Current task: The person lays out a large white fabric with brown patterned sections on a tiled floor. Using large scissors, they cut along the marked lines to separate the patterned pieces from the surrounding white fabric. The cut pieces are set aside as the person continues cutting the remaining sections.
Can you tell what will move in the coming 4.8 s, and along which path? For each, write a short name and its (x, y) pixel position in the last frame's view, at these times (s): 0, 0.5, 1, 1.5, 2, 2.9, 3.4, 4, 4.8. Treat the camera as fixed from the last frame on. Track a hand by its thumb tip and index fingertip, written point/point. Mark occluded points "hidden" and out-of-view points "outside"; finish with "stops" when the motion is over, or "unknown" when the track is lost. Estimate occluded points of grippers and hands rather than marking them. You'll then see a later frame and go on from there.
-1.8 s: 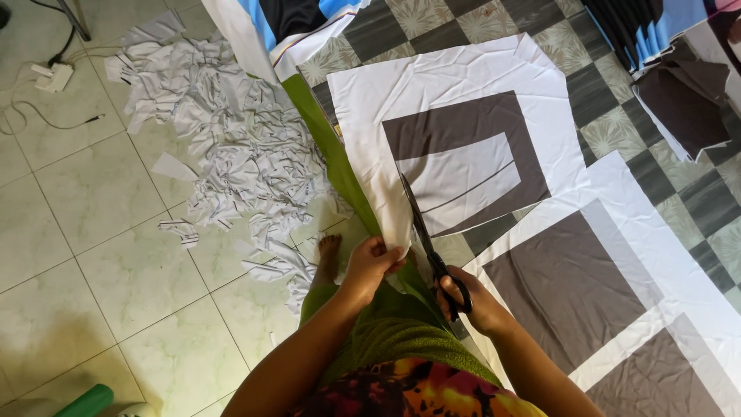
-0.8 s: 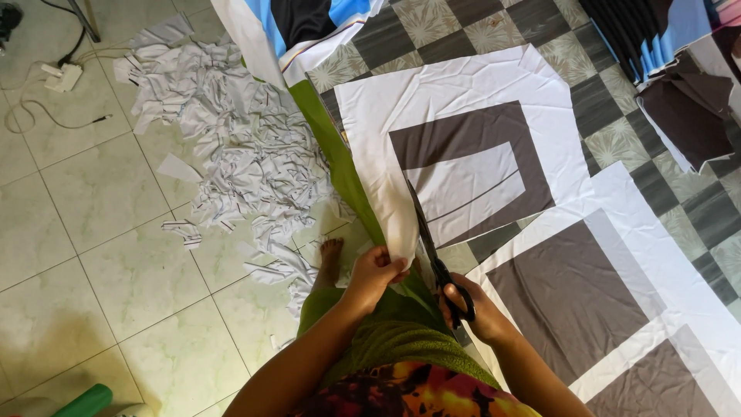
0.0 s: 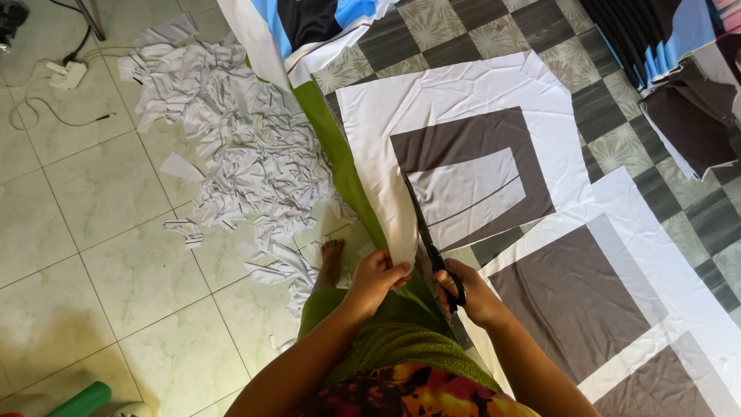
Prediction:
large black scissors: (434, 255) (429, 236) (425, 222) (422, 219) (415, 208) (401, 174) (391, 150) (383, 127) (543, 147)
fabric piece with brown U-shaped print: (469, 183) (468, 183) (468, 183) (465, 182) (465, 181) (461, 178) (466, 175) (463, 165) (479, 155)
long white fabric strip: (384, 188) (382, 188) (381, 190) (380, 190) (377, 190) (375, 189) (372, 191) (338, 195) hidden
left hand: (410, 265)/(403, 256) (409, 268)/(401, 259) (408, 270)/(401, 260) (404, 270)/(398, 261) (401, 273)/(394, 262) (399, 284)/(394, 275) (394, 290)/(392, 279) (335, 272)/(321, 268) (415, 129)/(437, 107)
right hand: (434, 268)/(436, 283) (432, 250)/(434, 268) (426, 233)/(427, 253) (423, 231)/(426, 250) (414, 221)/(420, 239) (404, 177)/(403, 198) (396, 153)/(396, 182) (377, 136)/(382, 150) (511, 176)/(553, 168)

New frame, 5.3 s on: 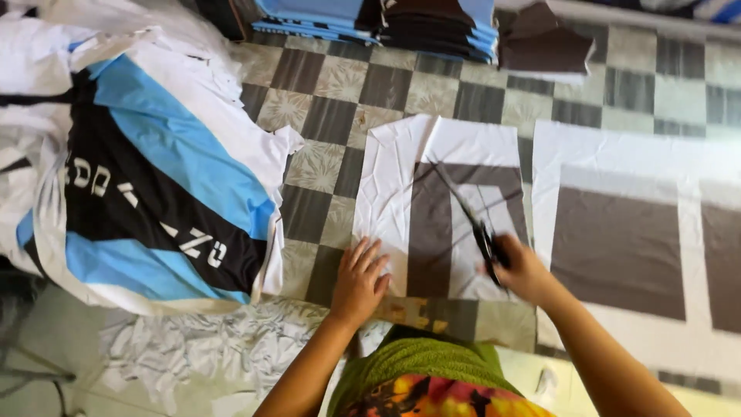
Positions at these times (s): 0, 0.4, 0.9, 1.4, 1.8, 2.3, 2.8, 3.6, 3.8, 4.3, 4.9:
large black scissors: (480, 232) (435, 403) (399, 368) (398, 360) (398, 364) (398, 348) (405, 343) (401, 334) (401, 333) (402, 313) (401, 294)
fabric piece with brown U-shaped print: (463, 226) (459, 232) (445, 239) (444, 237) (444, 236) (442, 236) (448, 235) (450, 234) stops
wide white fabric strip with angled corner: (384, 208) (379, 207) (370, 207) (369, 206) (369, 205) (368, 206) (370, 206) (373, 207) stops
left hand: (389, 277)/(389, 256) (383, 291)/(384, 286) (376, 294)/(374, 290) (375, 293)/(372, 291) (375, 294)/(373, 291) (374, 294)/(372, 290) (383, 328)/(395, 312) (386, 334)/(400, 313) (387, 335)/(395, 315) (380, 338)/(394, 317) (384, 338)/(389, 320)
right hand: (484, 268)/(489, 250) outside/(444, 412) (396, 393)/(392, 394) (392, 384)/(390, 389) (391, 388)/(394, 397) (393, 366)/(394, 377) (409, 363)/(406, 384) (398, 350)/(399, 367) (395, 351)/(397, 367) (402, 322)/(396, 339) (403, 298)/(397, 319)

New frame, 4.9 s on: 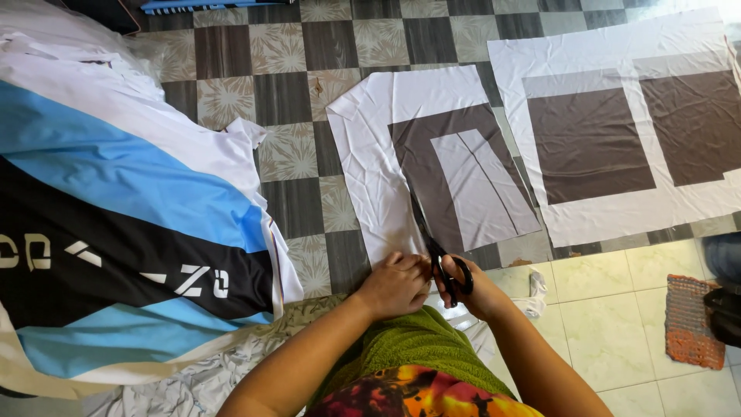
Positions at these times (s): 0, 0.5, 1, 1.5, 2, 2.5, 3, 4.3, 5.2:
large black scissors: (435, 249) (430, 250) (428, 242) (428, 245) (422, 227) (415, 212) (412, 203) (405, 182) (384, 138)
fabric piece with brown U-shaped print: (462, 180) (460, 182) (460, 181) (459, 181) (456, 181) (454, 178) (452, 179) (449, 177) (451, 157)
left hand: (428, 297)/(424, 279) (416, 275)/(410, 273) (408, 276)/(412, 251) (406, 274)/(414, 249) (406, 275)/(408, 255) (406, 274)/(409, 254) (403, 273)/(409, 253) (403, 271)/(411, 249) (408, 271)/(414, 255)
right hand: (442, 251)/(438, 274) (438, 254)/(435, 276) (431, 248)/(428, 268) (426, 253)/(431, 269) (423, 236)/(427, 254) (415, 219)/(420, 238) (414, 210)/(418, 229) (398, 195)/(411, 208) (381, 145)/(389, 161)

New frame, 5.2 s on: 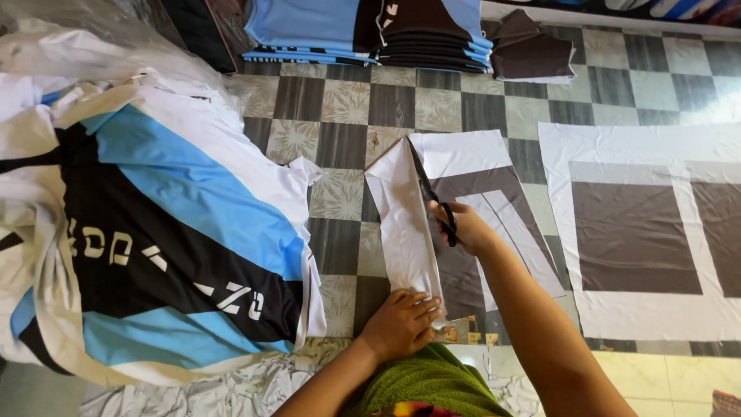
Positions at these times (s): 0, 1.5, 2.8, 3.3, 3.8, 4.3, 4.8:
large black scissors: (431, 197) (538, 208) (436, 370) (427, 356) (430, 368) (422, 350) (421, 345)
fabric piece with brown U-shaped print: (492, 226) (456, 221) (448, 224) (444, 226) stops
short white rectangular fabric scrap: hidden (374, 206) (364, 241) (359, 243) stops
left hand: (433, 329)/(442, 313) (462, 267)/(437, 238) (388, 297)/(385, 298) stops
right hand: (427, 203)/(431, 218) (546, 256)/(559, 226) (445, 398)/(440, 404) (431, 381)/(429, 385) (431, 390)/(437, 396) (428, 373)/(421, 376) (422, 365)/(424, 373)

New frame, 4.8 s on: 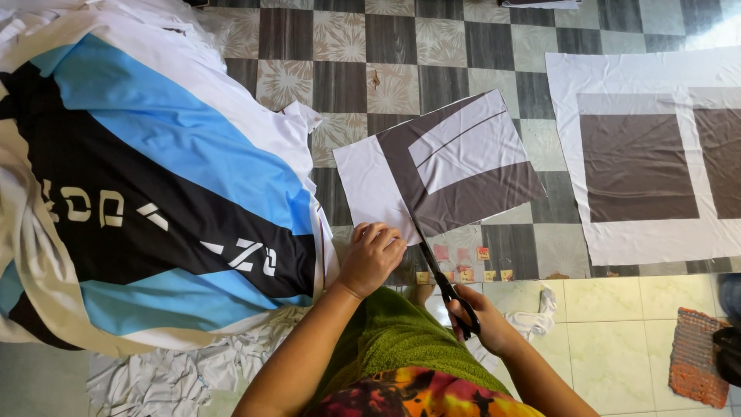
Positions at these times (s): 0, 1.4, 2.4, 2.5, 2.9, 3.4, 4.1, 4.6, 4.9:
large black scissors: (443, 284) (431, 250) (422, 236) (421, 237) (414, 223) (413, 219) (404, 203) (402, 196) (399, 187)
fabric piece with brown U-shaped print: (461, 161) (459, 161) (451, 164) (451, 165) (450, 165) stops
short white rectangular fabric scrap: (373, 189) (370, 191) (364, 194) (364, 196) (363, 197) (362, 196) (362, 198) (362, 199) (370, 211)
left hand: (403, 243)/(401, 244) (404, 247)/(400, 246) (401, 250)/(397, 250) (401, 249)/(397, 248) (402, 252)/(398, 253) (402, 253)/(396, 253) (402, 253)/(396, 254) (403, 254)/(399, 255) (408, 260)/(402, 259)
right hand: (448, 302)/(448, 310) (429, 263)/(435, 276) (422, 252)/(431, 264) (423, 249)/(431, 262) (417, 233)/(425, 249) (414, 227)/(423, 242) (407, 213)/(417, 228) (401, 208)/(413, 220) (401, 204)/(411, 211)

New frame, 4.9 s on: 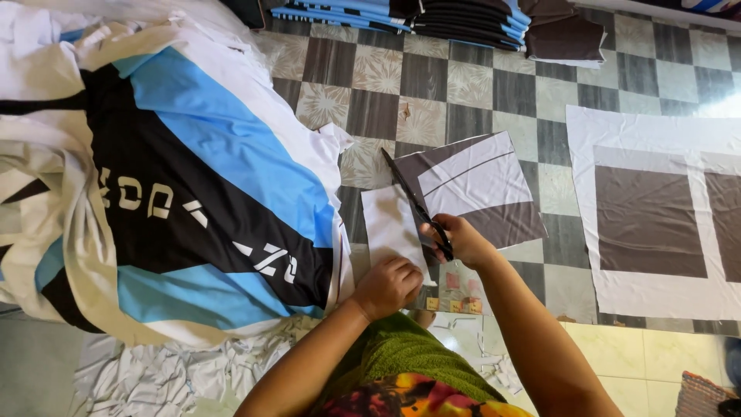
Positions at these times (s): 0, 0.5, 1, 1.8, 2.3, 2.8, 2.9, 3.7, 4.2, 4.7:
large black scissors: (421, 212) (543, 236) (705, 272) (717, 327) outside (712, 377) (711, 373) (717, 362) (719, 356) (713, 350)
fabric piece with brown U-shaped print: (469, 193) (481, 192) (468, 134) (440, 105) stops
white fabric with two brown rectangles: (699, 213) (699, 213) (699, 213) (704, 213) (685, 221) (676, 220) stops
left hand: (424, 282)/(418, 281) (472, 245)/(455, 217) (461, 146)/(458, 111) (654, 258)/(653, 226) (656, 305)/(658, 288) (680, 307)/(683, 308) (680, 306)/(683, 308) (713, 311)/(713, 311) (710, 313)/(720, 311) (718, 313)/(720, 312)
right hand: (422, 228)/(430, 236) (536, 259)/(538, 270) (693, 286)/(699, 298) (714, 345)/(715, 353) outside (723, 398)/(703, 408) (720, 391)/(703, 402) (723, 377)/(714, 389) (726, 372)/(718, 385) (719, 365)/(714, 377)

